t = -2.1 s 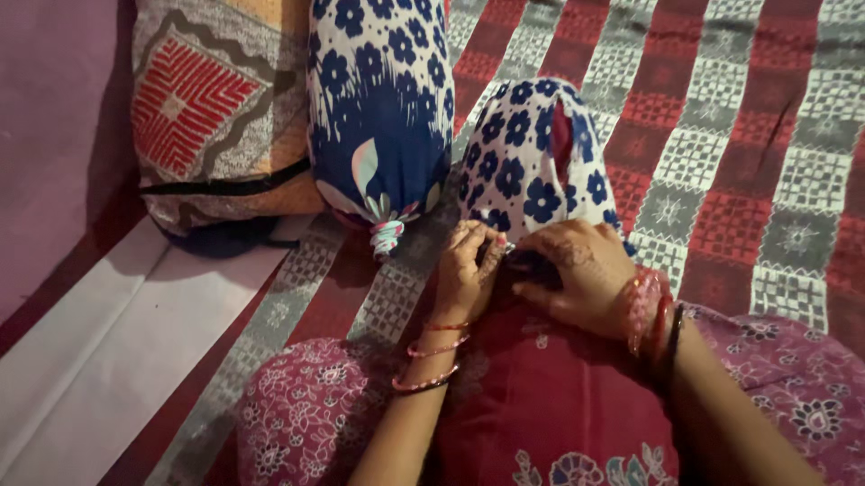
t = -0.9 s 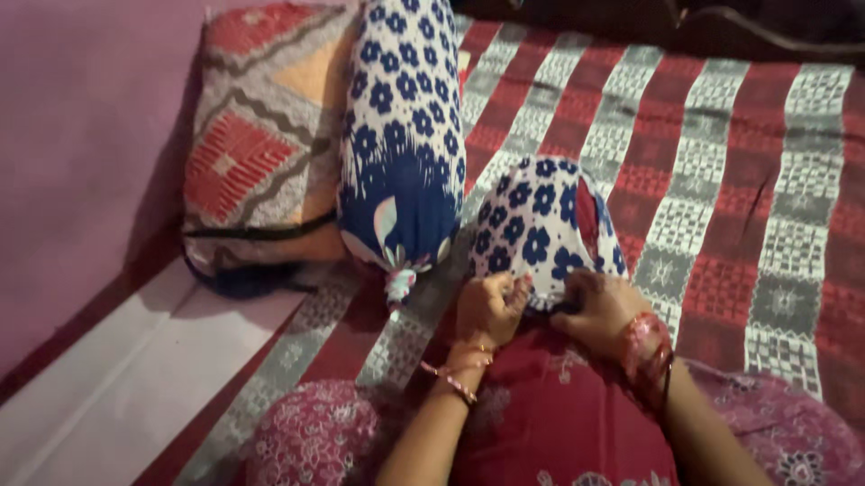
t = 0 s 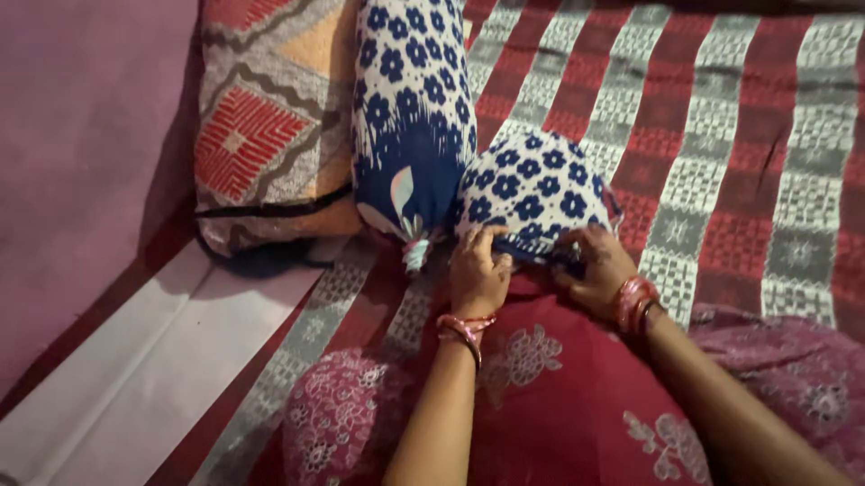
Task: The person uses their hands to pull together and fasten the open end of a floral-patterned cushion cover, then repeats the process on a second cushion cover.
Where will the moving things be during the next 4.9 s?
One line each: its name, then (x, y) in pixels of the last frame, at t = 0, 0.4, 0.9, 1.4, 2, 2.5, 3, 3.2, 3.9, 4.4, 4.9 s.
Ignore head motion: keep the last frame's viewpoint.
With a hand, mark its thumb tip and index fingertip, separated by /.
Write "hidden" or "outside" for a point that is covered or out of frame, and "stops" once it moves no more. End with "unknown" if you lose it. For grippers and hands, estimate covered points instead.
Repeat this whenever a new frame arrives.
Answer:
white cushion cover with blue flowers: (535, 193) (530, 198) (538, 195) (533, 195) (528, 196) (534, 211) (533, 199) (534, 195) (534, 200) (535, 202) (513, 190)
maroon pillow with flower print: (568, 378) (568, 386) (576, 388) (570, 390) (559, 392) (558, 399) (559, 394) (562, 391) (558, 398) (551, 405) (538, 410)
left hand: (506, 256)/(504, 230) (486, 257)/(487, 232) (478, 266)/(459, 232) (469, 259)/(475, 239) (480, 281)/(473, 262) (474, 287)/(478, 272) (480, 280)/(472, 263) (475, 283)/(468, 261) (478, 280)/(464, 266) (467, 285)/(465, 269) (511, 239)/(517, 230)
right hand: (559, 271)/(565, 244) (534, 268)/(540, 244) (513, 273)/(516, 263) (517, 272)/(515, 246) (514, 274)/(511, 252) (530, 286)/(520, 271) (512, 291)/(514, 274) (511, 287)/(517, 268) (505, 286)/(516, 258) (508, 284)/(515, 250) (561, 264)/(552, 249)

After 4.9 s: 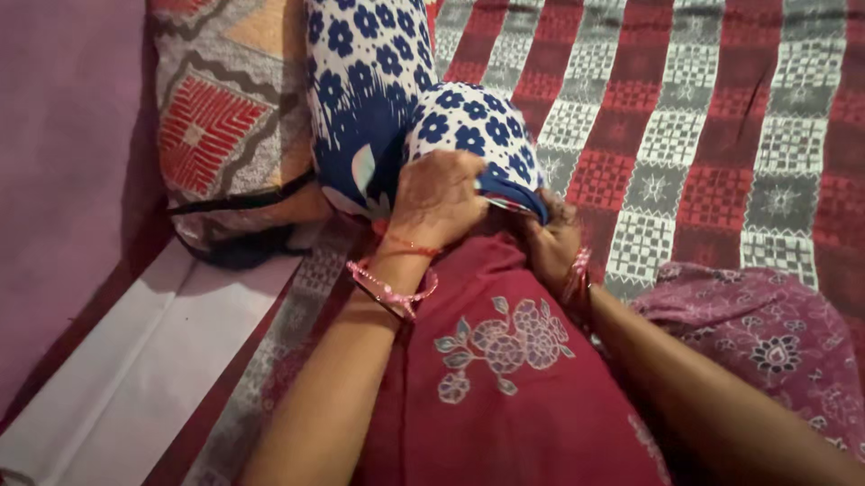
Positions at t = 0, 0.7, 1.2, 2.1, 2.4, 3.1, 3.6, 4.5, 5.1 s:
white cushion cover with blue flowers: (473, 142) (473, 152) (474, 143) (482, 164) (482, 166) (508, 121) (489, 139) (502, 134) (495, 130)
maroon pillow with flower print: (507, 358) (494, 344) (485, 351) (504, 373) (500, 373) (538, 306) (520, 326) (531, 353) (530, 351)
left hand: (471, 192)/(478, 183) (458, 228)/(446, 195) (438, 233)/(422, 194) (442, 246)/(395, 235) (427, 259)/(382, 261) (540, 198)/(493, 181) (535, 227)/(490, 197) (553, 245)/(510, 218) (533, 240)/(495, 181)
right hand: (526, 216)/(517, 201) (494, 241)/(506, 213) (455, 220)/(467, 199) (461, 255)/(476, 241) (470, 258)/(483, 240) (573, 199)/(568, 190) (520, 181)/(524, 168) (515, 188)/(533, 175) (513, 182)/(523, 164)

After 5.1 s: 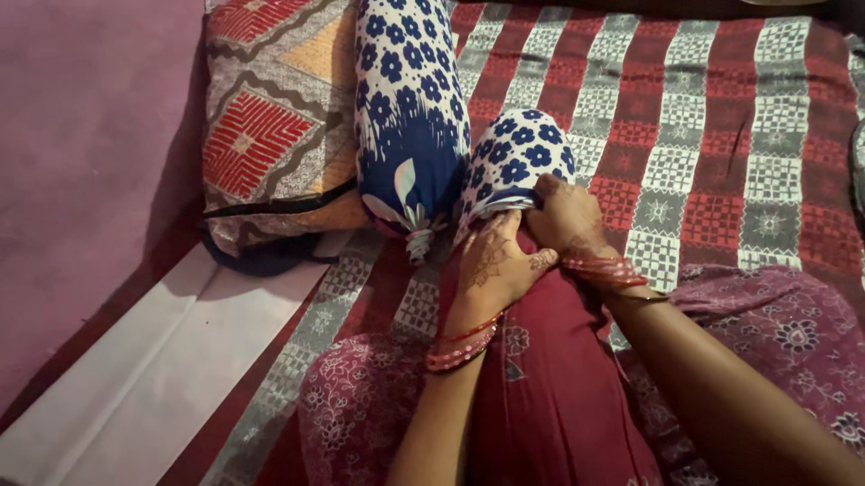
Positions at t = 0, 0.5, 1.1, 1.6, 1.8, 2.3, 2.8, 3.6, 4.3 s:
left hand: (552, 255)/(518, 204) (511, 223)/(498, 198) (504, 223)/(490, 213) (481, 219)/(484, 193) (476, 224)/(491, 202) (487, 227)/(492, 203) (495, 237)/(490, 227) (478, 243)/(482, 231) (481, 249)/(477, 236)
right hand: (530, 208)/(538, 193) (538, 209)/(547, 201) (532, 211)/(544, 200) (536, 216)/(546, 211) (532, 219)/(550, 226) (546, 212)/(541, 202) (523, 228)/(540, 219) (532, 232)/(546, 239) (528, 233)/(544, 233)

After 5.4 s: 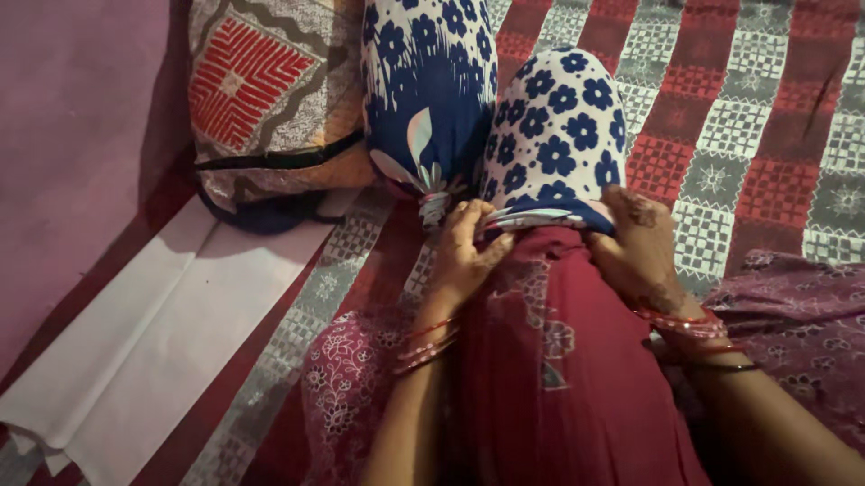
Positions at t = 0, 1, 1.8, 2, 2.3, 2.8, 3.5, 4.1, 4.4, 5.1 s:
white cushion cover with blue flowers: (556, 138) (594, 133) (574, 136) (578, 141) (587, 148) (581, 144) (572, 145) (574, 139) (574, 139) (568, 150)
maroon pillow with flower print: (565, 354) (637, 327) (624, 325) (622, 333) (620, 336) (625, 356) (624, 363) (622, 349) (616, 342) (628, 339)
left hand: (512, 236)/(493, 212) (628, 192)/(623, 198) (612, 212)/(607, 204) (618, 224)/(597, 202) (597, 237)/(565, 211) (572, 240)/(544, 219) (534, 233)/(527, 214) (507, 232)/(504, 209) (522, 229)/(518, 219) (529, 246)/(523, 234)
right hand: (587, 225)/(603, 218) (652, 216)/(665, 197) (629, 216)/(635, 207) (624, 220)/(617, 197) (620, 228)/(619, 214) (579, 247)/(595, 221) (586, 243)/(593, 233) (582, 222)/(588, 211) (569, 232)/(590, 221) (596, 227)/(604, 221)

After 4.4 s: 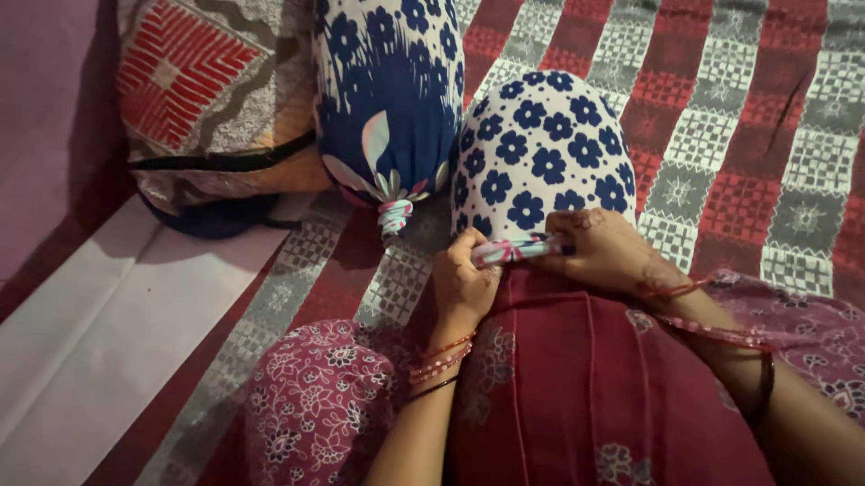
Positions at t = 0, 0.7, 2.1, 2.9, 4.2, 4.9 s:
white cushion cover with blue flowers: (543, 162) (537, 173) (521, 138) (521, 135) (519, 142) (509, 147)
maroon pillow with flower print: (588, 378) (600, 376) (509, 339) (502, 340) (509, 350) (506, 361)
left hand: (490, 256)/(486, 244) (498, 274)/(491, 262) (483, 223)/(462, 192) (497, 216)/(491, 203) (446, 182)/(440, 176) (468, 232)/(468, 223)
right hand: (539, 260)/(561, 247) (567, 255)/(575, 249) (512, 245)/(532, 211) (523, 224)/(532, 216) (536, 219)/(538, 214) (523, 242)/(519, 233)

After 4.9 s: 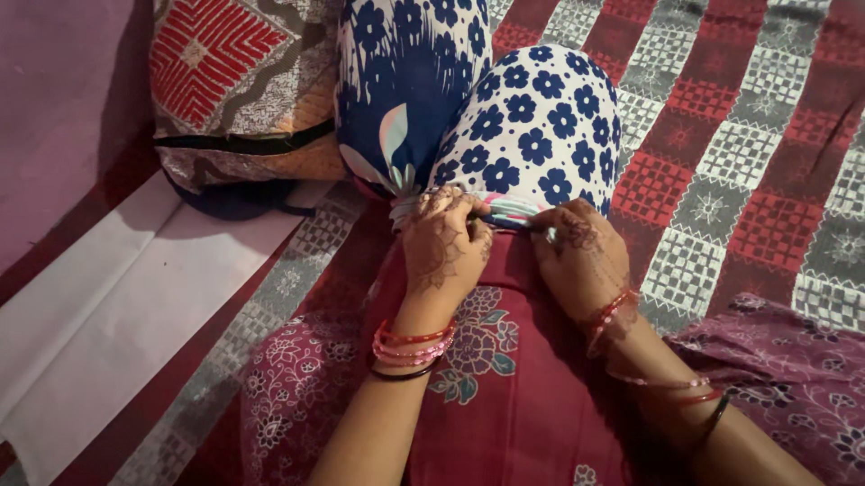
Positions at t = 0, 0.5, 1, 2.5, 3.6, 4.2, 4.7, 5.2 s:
left hand: (481, 221)/(482, 212) (498, 216)/(493, 203) (507, 217)/(502, 195) (508, 232)/(501, 212) (516, 252)/(499, 222) (489, 237)/(508, 217) (495, 224)/(511, 200) (478, 217)/(489, 187)
right hand: (538, 236)/(535, 227) (527, 231)/(541, 218) (546, 222)/(551, 215) (538, 248)/(540, 227) (521, 253)/(539, 238) (534, 249)/(535, 243) (536, 243)/(540, 247) (532, 226)/(533, 232)

